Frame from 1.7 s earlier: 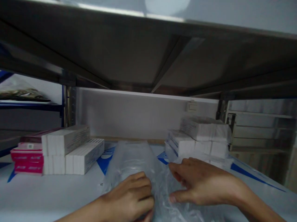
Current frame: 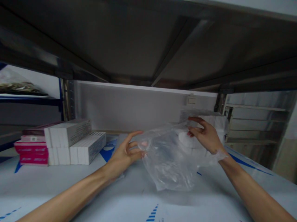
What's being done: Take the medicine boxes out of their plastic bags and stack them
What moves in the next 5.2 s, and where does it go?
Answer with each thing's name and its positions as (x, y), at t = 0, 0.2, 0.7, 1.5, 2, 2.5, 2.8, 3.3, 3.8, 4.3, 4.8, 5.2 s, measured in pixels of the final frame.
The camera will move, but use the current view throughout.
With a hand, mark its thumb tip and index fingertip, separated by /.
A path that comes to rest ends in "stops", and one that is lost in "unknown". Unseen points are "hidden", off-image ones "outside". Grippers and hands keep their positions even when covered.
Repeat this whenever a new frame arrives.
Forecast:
clear plastic bag: (171, 157) (157, 148) (156, 148) (121, 146) (133, 143) (133, 150) stops
left hand: (148, 152)/(142, 132) (139, 142)/(136, 129) (136, 148)/(140, 139) (98, 115)/(102, 111) (122, 134)/(115, 119) (123, 143)/(122, 141) (128, 144)/(131, 139) (117, 156)/(128, 149) (116, 151)/(121, 150) (117, 144)/(126, 147) (119, 177)/(122, 175) (121, 184)/(122, 164)
right hand: (187, 126)/(187, 119) (195, 125)/(189, 126) (178, 157)/(177, 149) (140, 114)/(140, 113) (145, 123)/(148, 120) (146, 137)/(147, 133) (146, 139)/(147, 135) (147, 164)/(147, 153) (147, 155)/(149, 154) (156, 146)/(148, 144) (159, 172)/(154, 160) (155, 177)/(152, 162)

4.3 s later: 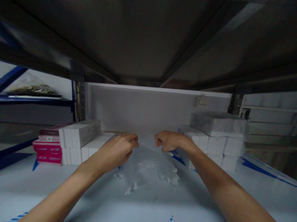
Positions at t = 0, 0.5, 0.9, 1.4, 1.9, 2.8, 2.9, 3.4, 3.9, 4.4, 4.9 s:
left hand: (128, 147)/(137, 150) (130, 182)/(133, 179) (133, 189)/(133, 168) (132, 178)/(129, 174) (121, 178)/(138, 151) (141, 135)/(138, 133) (139, 132)/(136, 129) (143, 138)/(141, 134) (145, 150)/(143, 140) (145, 141)/(144, 136) (173, 158)/(178, 152)
right hand: (168, 150)/(158, 147) (172, 178)/(165, 164) (169, 184)/(164, 167) (168, 178)/(161, 162) (164, 180)/(157, 161) (151, 137)/(155, 131) (150, 137)/(155, 131) (150, 139)/(150, 131) (148, 149)/(150, 140) (150, 144)/(150, 136) (203, 124)/(198, 118)

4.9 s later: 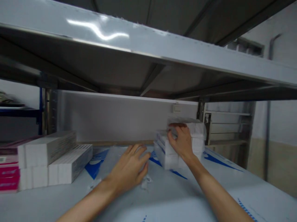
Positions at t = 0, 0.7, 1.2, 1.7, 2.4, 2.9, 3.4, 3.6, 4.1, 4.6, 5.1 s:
clear plastic bag: (180, 128) (181, 124) (177, 181) (178, 196) (168, 206) (175, 205) (177, 209) (179, 202) (176, 194) (164, 188) (164, 188)
bundle of white medicine boxes: (180, 129) (181, 126) (178, 179) (181, 193) (166, 191) (177, 189) (166, 190) (170, 178) (181, 140) (130, 140) (70, 148)
left hand: (146, 162)/(151, 156) (150, 185)/(161, 174) (157, 195)/(162, 165) (159, 205)/(156, 205) (157, 207)/(155, 196) (164, 210)/(161, 174) (162, 216)/(153, 177) (161, 213)/(152, 177) (161, 200)/(149, 164) (128, 163)/(131, 138) (72, 143)/(77, 129)
right hand: (170, 130)/(168, 125) (178, 132)/(169, 123) (191, 189)/(185, 160) (196, 211)/(178, 172) (176, 210)/(172, 200) (190, 201)/(176, 177) (167, 211)/(152, 173) (175, 191)/(161, 162) (188, 130)/(184, 129) (137, 118)/(138, 118) (63, 135)/(71, 133)

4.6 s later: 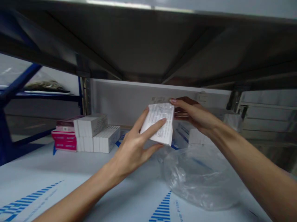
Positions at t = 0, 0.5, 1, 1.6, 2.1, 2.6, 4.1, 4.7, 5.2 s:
clear plastic bag: (202, 178) (202, 178) (202, 178) (195, 172) (189, 166) (182, 162) (187, 172) (186, 169) (176, 156)
bundle of white medicine boxes: (159, 123) (106, 125) (99, 129) (104, 126) stops
left hand: (160, 142)/(164, 120) (110, 122)/(112, 111) (101, 121)/(103, 119) (140, 141)/(135, 143) (159, 139)/(158, 135) (156, 147)/(156, 136) (153, 140)/(149, 145) (153, 149)/(152, 149) (152, 144)/(150, 134)
right hand: (169, 101)/(167, 103) (103, 114)/(107, 114) (94, 115)/(98, 122) unknown

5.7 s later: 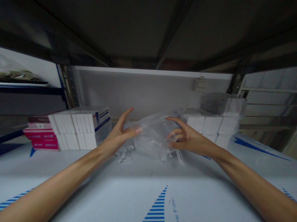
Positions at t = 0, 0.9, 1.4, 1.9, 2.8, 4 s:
clear plastic bag: (155, 136) (141, 134) (126, 136) (142, 124) (142, 136) (140, 140)
left hand: (141, 128)/(133, 109) (116, 112)/(115, 103) unknown
right hand: (169, 145)/(166, 120) (178, 154)/(173, 151) (146, 111)/(143, 107) (153, 103)/(156, 98) (149, 125)/(151, 119) (133, 129)/(138, 125)

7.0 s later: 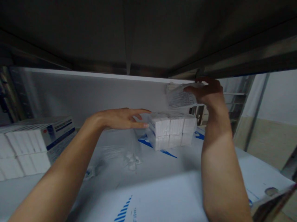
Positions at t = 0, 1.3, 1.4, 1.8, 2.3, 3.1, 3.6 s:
plastic bag of white medicine boxes: (185, 96) (159, 156) (159, 157) (156, 156) (156, 158) (157, 155) (158, 153)
left hand: (148, 125)/(150, 112) (149, 156)/(162, 138) (150, 154)/(161, 140) (148, 156)/(149, 151) (151, 160)/(158, 153) (150, 158)/(156, 148) (151, 151)/(156, 144)
right hand: (185, 89)/(194, 82) (175, 162)/(158, 134) (173, 162)/(157, 134) (161, 157)/(151, 132) (159, 152)/(155, 137) (164, 134)/(163, 127) (172, 127)/(166, 128)

